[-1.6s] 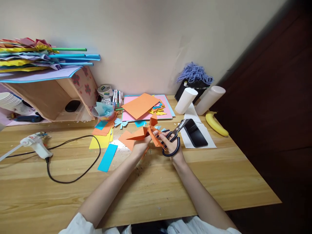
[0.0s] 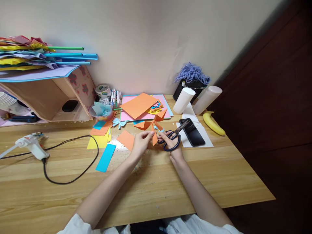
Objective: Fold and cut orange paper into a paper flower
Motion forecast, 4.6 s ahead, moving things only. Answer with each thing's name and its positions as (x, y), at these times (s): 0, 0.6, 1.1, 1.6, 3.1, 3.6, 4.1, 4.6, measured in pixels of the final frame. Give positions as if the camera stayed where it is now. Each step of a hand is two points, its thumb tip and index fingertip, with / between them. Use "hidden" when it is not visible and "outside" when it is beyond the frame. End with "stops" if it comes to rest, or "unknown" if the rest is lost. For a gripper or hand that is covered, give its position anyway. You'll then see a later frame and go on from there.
black-handled scissors: (175, 133) (170, 135) (178, 135) (162, 140) (151, 148) (150, 146) (152, 145) (152, 146)
folded orange paper flower: (154, 126) (153, 125) (153, 122) (139, 132) (129, 121) (133, 125) (138, 129) (139, 129)
left hand: (155, 132)/(156, 135) (156, 134)/(154, 136) (156, 131)/(157, 134) (155, 130)/(153, 134) (137, 121)/(135, 124) (141, 124)/(139, 127) (148, 128)/(148, 132) (149, 127)/(149, 133)
right hand: (160, 133)/(163, 134) (155, 137)/(162, 138) (159, 135)/(166, 136) (159, 140)/(159, 140) (153, 148)/(146, 154) (152, 147)/(145, 155) (153, 145)/(148, 151) (151, 151)/(148, 152)

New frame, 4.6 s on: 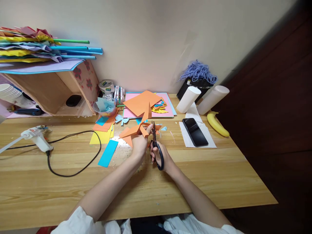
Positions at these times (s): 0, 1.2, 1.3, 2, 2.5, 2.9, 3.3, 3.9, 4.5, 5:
black-handled scissors: (155, 144) (168, 134) (169, 134) (178, 133) (161, 138) (156, 141) (156, 142) (155, 142) (155, 143) (158, 141)
folded orange paper flower: (142, 126) (154, 141) (153, 142) (150, 130) (128, 117) (139, 122) stops
left hand: (152, 125)/(152, 131) (154, 137)/(156, 142) (155, 137)/(158, 137) (159, 133)/(159, 135) (141, 119)/(139, 120) (152, 129)/(150, 129) stops
right hand: (154, 148)/(150, 149) (161, 135)/(158, 137) (159, 137)/(159, 138) (163, 133)/(168, 134) (167, 143)/(154, 145) (161, 146)/(149, 148) (163, 146)/(150, 150) (161, 146)/(152, 150) (154, 148)/(150, 149) unknown

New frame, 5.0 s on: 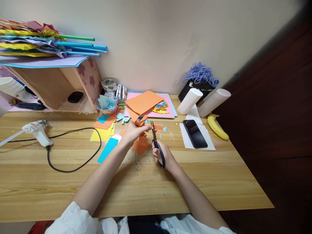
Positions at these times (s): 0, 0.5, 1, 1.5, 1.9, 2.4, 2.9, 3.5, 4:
black-handled scissors: (158, 140) (161, 138) (164, 136) (172, 134) (174, 134) (181, 133) (172, 133) stops
folded orange paper flower: (139, 120) (139, 120) (139, 121) (153, 139) (152, 145) (155, 129) (149, 130) (147, 148) (150, 145)
left hand: (151, 128)/(150, 128) (149, 127)/(149, 127) (151, 127)/(149, 126) (160, 139)/(161, 139) (159, 136)/(165, 140) (148, 122)/(152, 123) (150, 130)/(148, 134) (146, 149)/(146, 149) (148, 130)/(148, 127)

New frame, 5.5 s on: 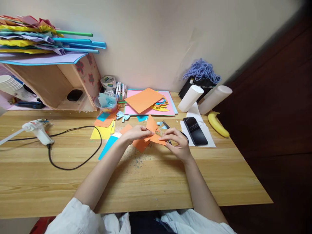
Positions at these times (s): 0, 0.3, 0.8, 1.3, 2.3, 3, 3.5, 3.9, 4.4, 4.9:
folded orange paper flower: (153, 133) (153, 135) (155, 137) (155, 130) (154, 128) (155, 128) (154, 126) (155, 126) (155, 125) (152, 131)
left hand: (155, 135)/(150, 138) (157, 136)/(155, 139) (157, 138)/(151, 139) (156, 135)/(159, 132) (157, 139)/(158, 127) (159, 137)/(158, 130) (158, 129)/(157, 129) (159, 126)/(154, 133) (160, 126)/(158, 129) (155, 132)/(155, 135)
right hand: (163, 141)/(159, 140) (165, 138)/(164, 138) (165, 142)/(157, 142) (160, 142)/(157, 143) (165, 139)/(160, 140) (162, 142)/(154, 142) (159, 136)/(159, 139) (161, 134)/(161, 138) (161, 133)/(161, 136) (157, 134)/(159, 137)

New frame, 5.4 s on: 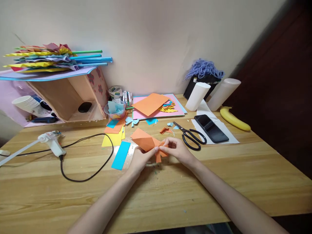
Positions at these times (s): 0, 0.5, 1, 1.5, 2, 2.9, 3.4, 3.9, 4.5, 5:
right hand: (160, 148)/(167, 149) (159, 148)/(167, 143) (160, 151)/(169, 144) (160, 151)/(170, 144) (161, 149)/(166, 143) (160, 149)/(169, 143) (161, 149)/(163, 143) (160, 149)/(169, 143) (160, 148)/(162, 140) (159, 149)/(160, 148)

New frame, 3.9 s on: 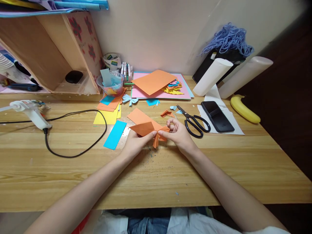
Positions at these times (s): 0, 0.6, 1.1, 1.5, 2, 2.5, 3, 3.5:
right hand: (159, 132)/(170, 127) (159, 132)/(161, 123) (158, 132)/(158, 132) (159, 130)/(158, 134) (157, 131)/(158, 137) (159, 129)/(161, 141) (156, 135)/(162, 147) (158, 132)/(161, 136)

